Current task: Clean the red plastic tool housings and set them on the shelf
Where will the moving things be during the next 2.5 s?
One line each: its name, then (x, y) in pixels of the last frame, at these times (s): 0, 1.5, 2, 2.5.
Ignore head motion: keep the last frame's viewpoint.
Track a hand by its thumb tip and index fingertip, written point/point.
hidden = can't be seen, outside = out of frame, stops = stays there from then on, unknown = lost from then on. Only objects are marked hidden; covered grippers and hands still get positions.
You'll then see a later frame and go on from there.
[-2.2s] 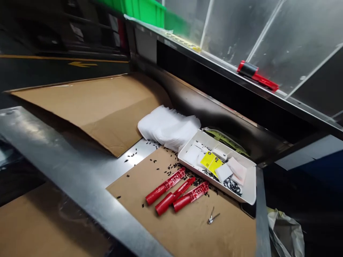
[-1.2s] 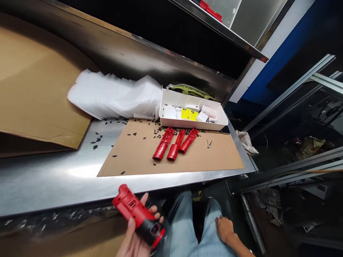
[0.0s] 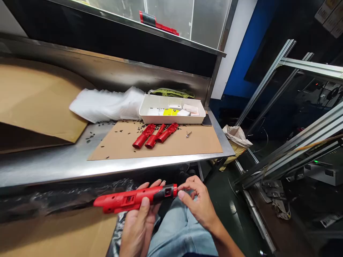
red tool housing with black grip: (137, 198) (159, 166) (157, 157) (167, 156)
right hand: (180, 192)/(176, 191) (186, 160)/(181, 160) (184, 161)/(176, 159) (181, 169)/(178, 165)

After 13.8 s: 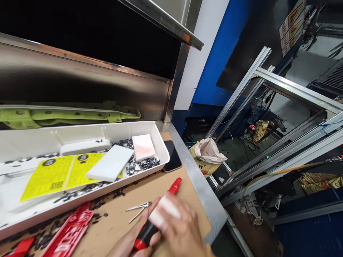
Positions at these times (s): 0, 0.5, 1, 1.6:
pink-stained white sponge: (165, 212) (183, 174) (183, 188) (175, 208)
right hand: (169, 206)/(162, 192) (182, 191)/(173, 182) (184, 193)/(174, 186) (180, 210)/(169, 200)

